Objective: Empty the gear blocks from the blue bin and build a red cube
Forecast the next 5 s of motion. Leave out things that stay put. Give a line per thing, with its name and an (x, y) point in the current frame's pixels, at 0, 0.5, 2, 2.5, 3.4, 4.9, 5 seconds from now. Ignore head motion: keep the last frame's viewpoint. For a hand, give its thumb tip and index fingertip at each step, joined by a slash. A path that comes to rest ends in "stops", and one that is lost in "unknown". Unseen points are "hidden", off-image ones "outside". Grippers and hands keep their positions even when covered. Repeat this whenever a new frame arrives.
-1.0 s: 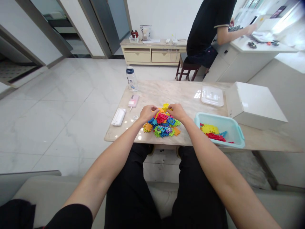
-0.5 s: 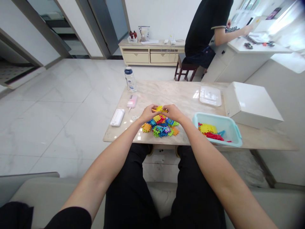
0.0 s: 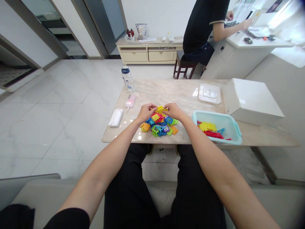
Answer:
bunch of yellow gear blocks: (208, 127) (208, 127) (208, 127) (208, 127) (208, 124) (209, 121) (211, 120)
left hand: (157, 109)/(157, 109) (158, 118)/(157, 117) (155, 112)/(155, 109) (172, 110)/(172, 107) (179, 117)/(179, 116) stops
right hand: (164, 112)/(163, 111) (167, 112)/(165, 111) (190, 99)/(188, 98) (211, 125)/(212, 123) (202, 126)/(211, 127) (203, 122)/(209, 123) (205, 122)/(211, 123)

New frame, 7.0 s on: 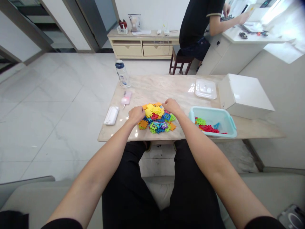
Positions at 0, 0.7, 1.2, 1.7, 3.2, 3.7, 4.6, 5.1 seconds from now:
bunch of red gear blocks: (209, 128) (209, 128) (207, 126) (210, 128) (212, 128) (213, 127) (224, 114) (190, 95)
left hand: (144, 112)/(144, 113) (174, 108)/(173, 108) (200, 107)/(197, 108) (195, 106)/(192, 107) (181, 107)/(179, 109) (188, 108)/(186, 109) (183, 106)/(182, 108) (178, 92)/(185, 102)
right hand: (164, 104)/(164, 106) (215, 104)/(213, 104) (201, 124)/(206, 123) (204, 127)/(205, 127) (216, 134)/(214, 133) (215, 132)/(212, 127) (217, 117)/(220, 116) (188, 94)/(189, 91)

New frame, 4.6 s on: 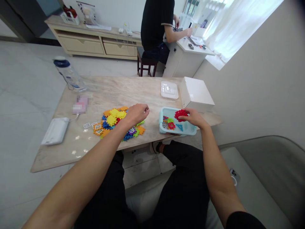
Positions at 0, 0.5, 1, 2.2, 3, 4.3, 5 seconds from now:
bunch of red gear blocks: (182, 115) (146, 101) (115, 112) (119, 113) (119, 116) (119, 116) (123, 113)
left hand: (148, 111)/(148, 112) (139, 98)/(148, 107) (120, 106)/(120, 106) (114, 111)/(112, 111) (112, 111)/(111, 111) (116, 111)/(121, 115) (119, 113)/(121, 114)
right hand: (178, 118)/(180, 116) (147, 100)/(149, 96) (124, 112)/(117, 110) (131, 112)/(131, 112) (131, 110)/(133, 115) (120, 116)/(122, 117) (126, 111)/(127, 111)

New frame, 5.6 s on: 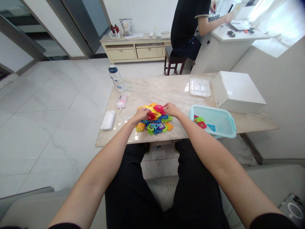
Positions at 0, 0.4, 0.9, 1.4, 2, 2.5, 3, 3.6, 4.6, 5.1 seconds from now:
bunch of red gear blocks: (157, 111) (152, 117) stops
bunch of gray gear blocks: hidden hidden (195, 122) (195, 121) (194, 122) (194, 123) (201, 118) (186, 103) (148, 109) (149, 106)
left hand: (151, 111)/(152, 113) (144, 111)/(145, 110) (161, 105)/(163, 105) (187, 108)/(188, 109) (195, 112)/(196, 110) (190, 112)/(189, 112) (194, 110)/(193, 109) (186, 103)/(185, 106) (149, 108)/(148, 109) (150, 106)/(148, 106)
right hand: (165, 109)/(164, 108) (171, 102)/(170, 102) (212, 102)/(210, 103) (193, 123)/(194, 119) (195, 128)/(194, 124) (194, 129)/(195, 125) (198, 121)/(199, 120) (187, 101)/(184, 104) (149, 105)/(151, 108) (151, 104)/(152, 105)

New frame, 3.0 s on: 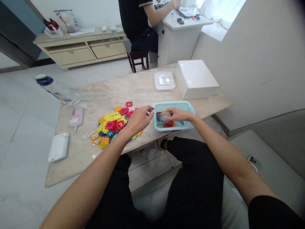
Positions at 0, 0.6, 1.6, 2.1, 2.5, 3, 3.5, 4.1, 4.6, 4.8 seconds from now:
bunch of gray gear blocks: (166, 117) (142, 108) (100, 126) (101, 122) (102, 123) (101, 122) (104, 123) stops
left hand: (154, 112)/(155, 111) (143, 107)/(144, 110) (102, 123)/(105, 123) (105, 119)/(106, 119) (103, 119)/(105, 120) (96, 117)/(96, 118) (102, 120)/(102, 120) (107, 119)/(110, 122) (102, 120)/(104, 121) (102, 119)/(102, 120)
right hand: (164, 121)/(166, 118) (143, 105)/(145, 108) (105, 119)/(109, 120) (108, 116)/(110, 117) (107, 120)/(110, 120) (115, 116)/(115, 117) (118, 122)/(118, 117) (113, 126)/(109, 117) (117, 125)/(115, 116) (118, 124)/(116, 115)

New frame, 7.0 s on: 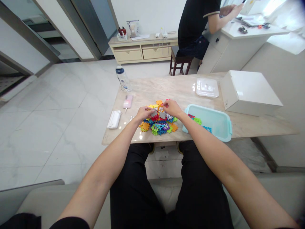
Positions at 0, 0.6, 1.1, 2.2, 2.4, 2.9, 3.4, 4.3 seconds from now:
light blue plastic bin: (207, 123) (207, 123) (205, 120) (199, 117) (199, 117) (202, 117) (214, 116) (214, 119)
bunch of red and blue blocks: hidden (192, 117) (190, 117) (184, 116) (184, 116) (191, 115) (217, 109) (165, 103)
left hand: (157, 111)/(153, 111) (155, 103)/(155, 102) (178, 106)/(178, 103) (171, 108)/(172, 105) (171, 110)/(173, 108) (183, 111)/(180, 114) (194, 110)/(188, 107) (161, 100)/(162, 102)
right hand: (164, 107)/(162, 107) (188, 100)/(186, 104) (194, 118)/(191, 114) (187, 118)/(186, 114) (185, 120)/(186, 116) (192, 119)/(192, 118) (211, 113)/(216, 114) (162, 109)/(165, 108)

